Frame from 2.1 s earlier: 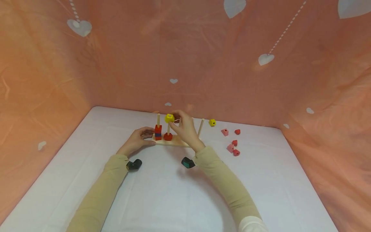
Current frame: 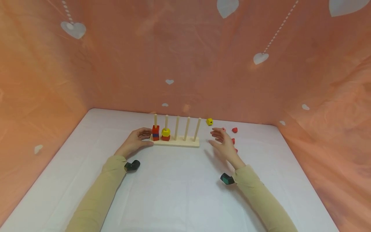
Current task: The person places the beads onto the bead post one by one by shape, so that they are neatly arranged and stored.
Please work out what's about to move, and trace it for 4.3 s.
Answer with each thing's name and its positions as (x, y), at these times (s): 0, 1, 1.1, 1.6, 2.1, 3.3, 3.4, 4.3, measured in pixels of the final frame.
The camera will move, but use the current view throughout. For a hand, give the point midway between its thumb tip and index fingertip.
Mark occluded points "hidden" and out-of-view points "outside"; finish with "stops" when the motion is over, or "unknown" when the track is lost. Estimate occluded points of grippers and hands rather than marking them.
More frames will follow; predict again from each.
yellow wooden bead: (210, 121) (210, 121) (210, 121) (210, 122) (210, 124) (209, 107) (206, 105) (168, 113)
right hand: (208, 135) (208, 119) (207, 119) (207, 121) (208, 125) (206, 107) (203, 105) (164, 113)

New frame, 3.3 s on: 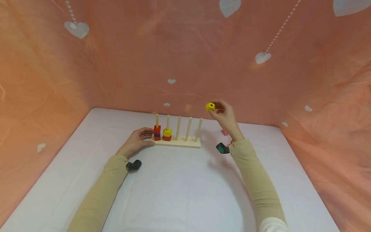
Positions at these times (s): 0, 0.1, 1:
yellow wooden bead: (210, 106) (208, 104) (169, 112)
right hand: (207, 107) (204, 105) (165, 112)

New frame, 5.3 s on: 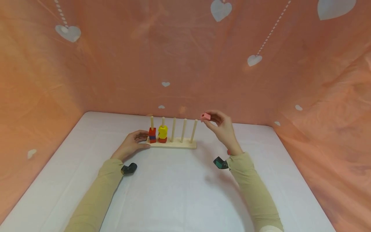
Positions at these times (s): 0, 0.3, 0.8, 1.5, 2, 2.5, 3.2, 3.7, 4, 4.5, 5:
pink wooden bead: (205, 117) (188, 115) (175, 116) (173, 138) stops
pink wooden bead: (220, 132) (220, 132) (220, 132) (220, 132) (220, 132) (220, 132) (220, 132) (220, 132) (219, 132) (219, 133) (219, 121)
right hand: (202, 118) (186, 115) (173, 116) (170, 136) (171, 138) (187, 144) (218, 132) (219, 130) (218, 130) (215, 134) (216, 121)

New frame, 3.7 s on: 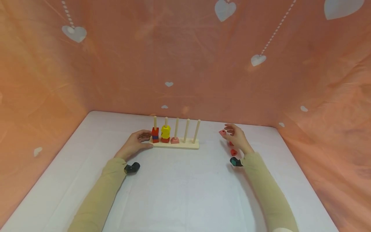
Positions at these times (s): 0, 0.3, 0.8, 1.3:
pink wooden bead: (223, 133) (223, 133) (222, 134) (222, 121)
right hand: (222, 131) (221, 130) (219, 134) (219, 121)

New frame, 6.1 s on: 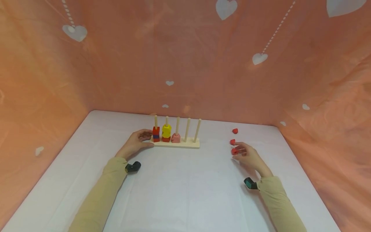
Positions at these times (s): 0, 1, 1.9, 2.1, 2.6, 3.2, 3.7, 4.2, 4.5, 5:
red heart-shaped bead: (235, 151) (233, 150) (221, 129) (215, 119) (195, 114) (189, 118) (188, 125) (186, 140) stops
right hand: (231, 150) (227, 151) (218, 130) (212, 120) (192, 114) (186, 118) (186, 121) (183, 138) (184, 138) (205, 136)

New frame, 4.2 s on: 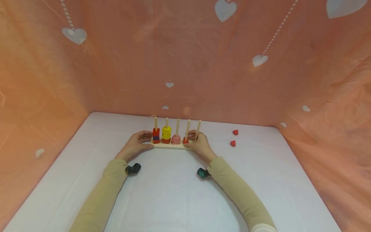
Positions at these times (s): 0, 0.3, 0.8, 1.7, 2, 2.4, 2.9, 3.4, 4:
red heart-shaped bead: (233, 143) (233, 143) (233, 143) (233, 143) (233, 143) (232, 138) (219, 121) (197, 117) (188, 120)
right hand: (182, 140) (184, 140) (205, 138) (230, 141) (230, 142) (229, 137) (215, 121) (194, 117) (185, 120)

